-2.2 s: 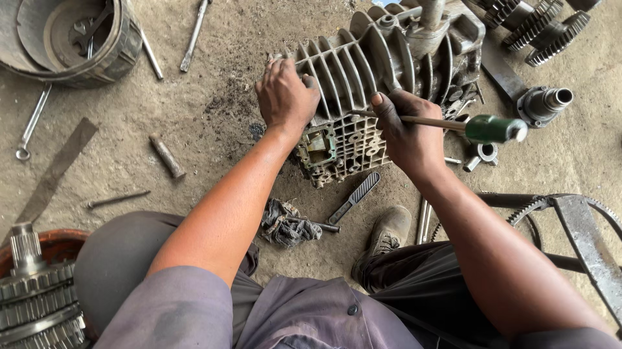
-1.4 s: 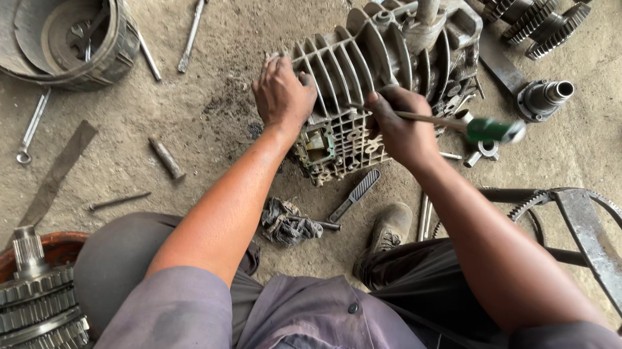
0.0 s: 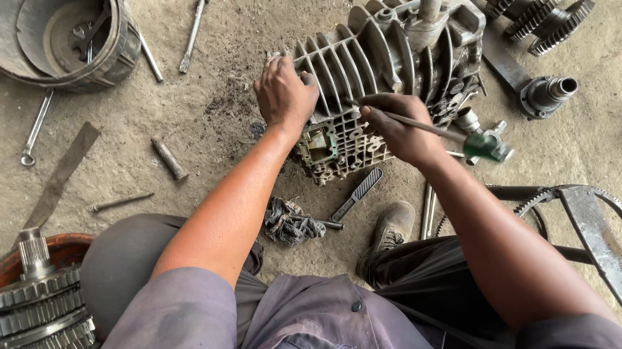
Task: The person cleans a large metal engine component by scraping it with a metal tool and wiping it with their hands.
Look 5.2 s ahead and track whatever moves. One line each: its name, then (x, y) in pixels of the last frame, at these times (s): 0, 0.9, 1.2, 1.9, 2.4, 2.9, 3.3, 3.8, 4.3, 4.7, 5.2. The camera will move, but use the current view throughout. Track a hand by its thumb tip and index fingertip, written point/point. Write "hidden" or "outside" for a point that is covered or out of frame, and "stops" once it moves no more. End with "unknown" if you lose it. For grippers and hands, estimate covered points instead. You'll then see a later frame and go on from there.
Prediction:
green-handled screwdriver: (431, 129) (442, 121) (454, 112) (416, 151) (434, 125) (396, 159) (433, 150) (439, 130) (442, 128) (417, 150) (470, 118)
right hand: (363, 108)/(356, 107) (378, 98)/(371, 103) (380, 97)/(380, 100) (372, 110)/(374, 123) (376, 105)/(374, 112) (363, 110)/(365, 117) (375, 117)/(374, 119) (369, 104)/(366, 105) (367, 94)/(364, 96) (365, 109)/(362, 112) (375, 94)/(370, 101)

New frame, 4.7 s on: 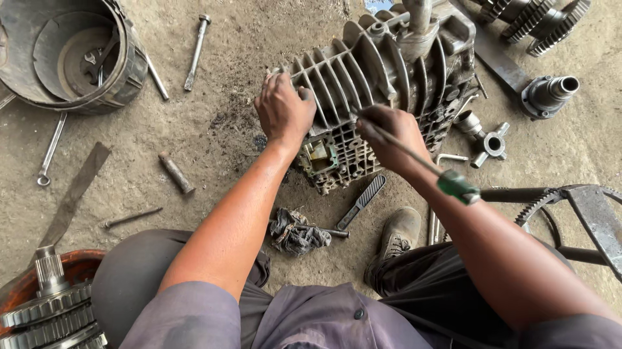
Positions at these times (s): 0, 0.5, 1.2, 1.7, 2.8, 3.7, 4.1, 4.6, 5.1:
green-handled screwdriver: (415, 156) (464, 123) (451, 147) (445, 136) (418, 150) (472, 161) (451, 155) (460, 128) (418, 159)
right hand: (361, 120)/(359, 123) (368, 104)/(365, 111) (395, 112)/(396, 105) (392, 112)/(388, 118) (380, 125)/(376, 125) (411, 121)/(403, 113) (402, 124)/(397, 123) (395, 108)/(390, 113) (380, 116)/(376, 116)

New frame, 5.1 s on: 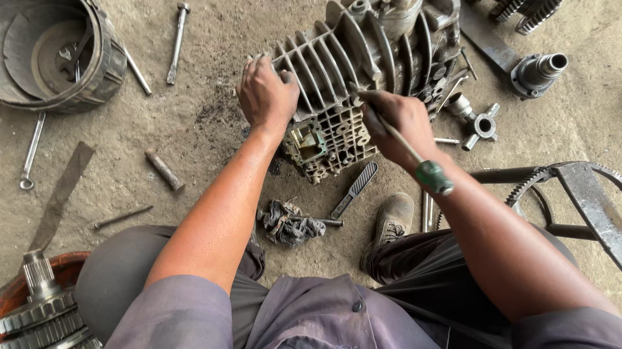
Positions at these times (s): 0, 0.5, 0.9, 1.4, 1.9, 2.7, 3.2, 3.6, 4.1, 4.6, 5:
green-handled screwdriver: (404, 143) (408, 140) (395, 153) (410, 130) (413, 123) (424, 119) (432, 106) (394, 154) (441, 115) (477, 119) (419, 152)
right hand: (364, 102)/(361, 102) (368, 102)/(362, 100) (366, 108)/(360, 105) (363, 94)/(360, 88) (363, 88)/(362, 95) (368, 92)/(362, 89) (368, 89)/(362, 92) (362, 104)/(358, 103) (384, 90)/(368, 87) (406, 86)/(395, 88) (387, 99)/(381, 109)

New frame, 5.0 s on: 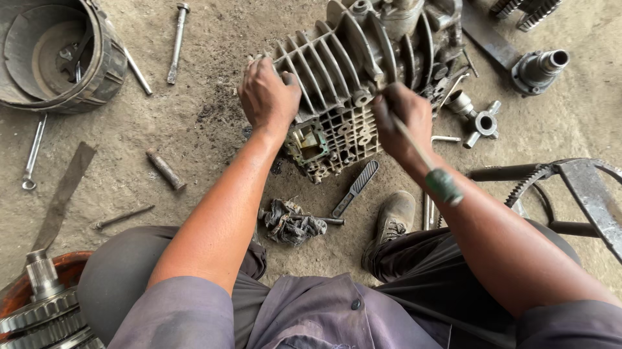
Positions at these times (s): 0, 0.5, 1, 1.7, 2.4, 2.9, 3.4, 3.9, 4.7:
green-handled screwdriver: (418, 148) (412, 160) (415, 158) (419, 159) (487, 139) (455, 134) (441, 140) (461, 114) (494, 94)
ribbed metal gearbox housing: (362, 80) (362, 80) (362, 80) (362, 80) (362, 80) (363, 85) (367, 81) (373, 86) (373, 86)
right hand: (385, 96)/(380, 106) (376, 101)/(375, 107) (378, 101)/(378, 108) (383, 106)/(385, 113) (424, 76)/(418, 82) (401, 108)/(397, 115) (404, 103)/(397, 111) (416, 68)/(411, 69) (438, 51)/(430, 59)

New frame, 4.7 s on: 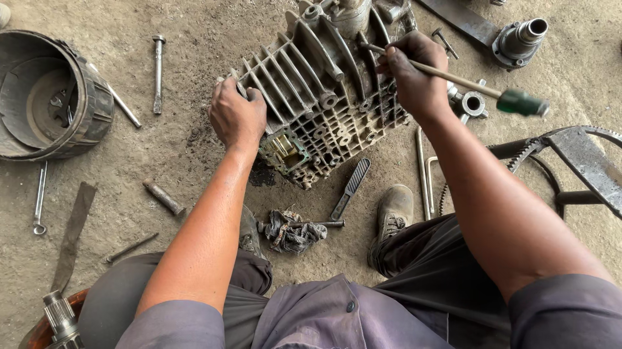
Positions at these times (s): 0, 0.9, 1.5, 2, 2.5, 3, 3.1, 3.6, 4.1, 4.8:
green-handled screwdriver: (457, 80) (474, 54) (403, 6) (468, 23) (468, 17) (425, 13) (450, 15) (444, 11) (446, 12) (471, 29)
right hand: (393, 46)/(387, 55) (395, 34)/(390, 39) (377, 6)/(376, 14) (374, 28)/(370, 33) (379, 27)/(377, 32) (373, 24)/(375, 28) (379, 24)/(378, 28) (375, 30)/(374, 36) (373, 30)/(374, 39) (376, 41)/(377, 46)

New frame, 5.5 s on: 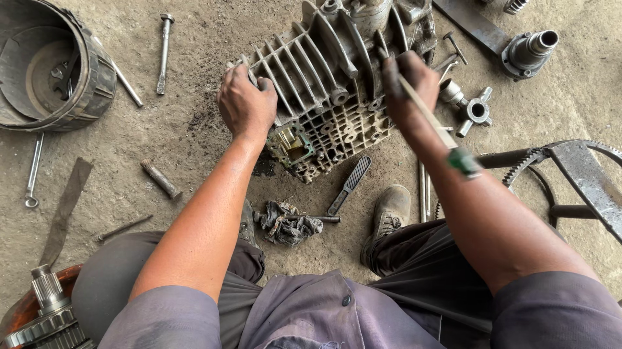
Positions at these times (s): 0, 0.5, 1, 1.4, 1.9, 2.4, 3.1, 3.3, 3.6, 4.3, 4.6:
green-handled screwdriver: (428, 114) (413, 123) (402, 124) (442, 110) (460, 95) (476, 62) (550, 43) (524, 47) (446, 55) (438, 54) (438, 49)
ribbed metal gearbox housing: (338, 83) (338, 83) (338, 83) (338, 83) (338, 83) (338, 83) (339, 82) (335, 83) (338, 91) (331, 77) (330, 74)
left hand: (258, 80)/(245, 69) (256, 81)/(245, 71) (260, 80)/(248, 70) (258, 81)/(246, 69) (256, 84)/(246, 75) (258, 87)/(245, 74) (254, 78)/(242, 72) (255, 81)/(231, 81) (260, 101)/(228, 94) (259, 49)/(235, 36) (306, 36)/(269, 1)
right hand: (393, 58)/(393, 76) (381, 62)/(386, 82) (385, 63)/(394, 82) (407, 56)/(415, 76) (423, 37)/(421, 53) (414, 19)/(420, 38) (478, 7)/(469, 14) outside (426, 27)/(431, 25) (434, 40)/(432, 31) (422, 27)/(424, 35)

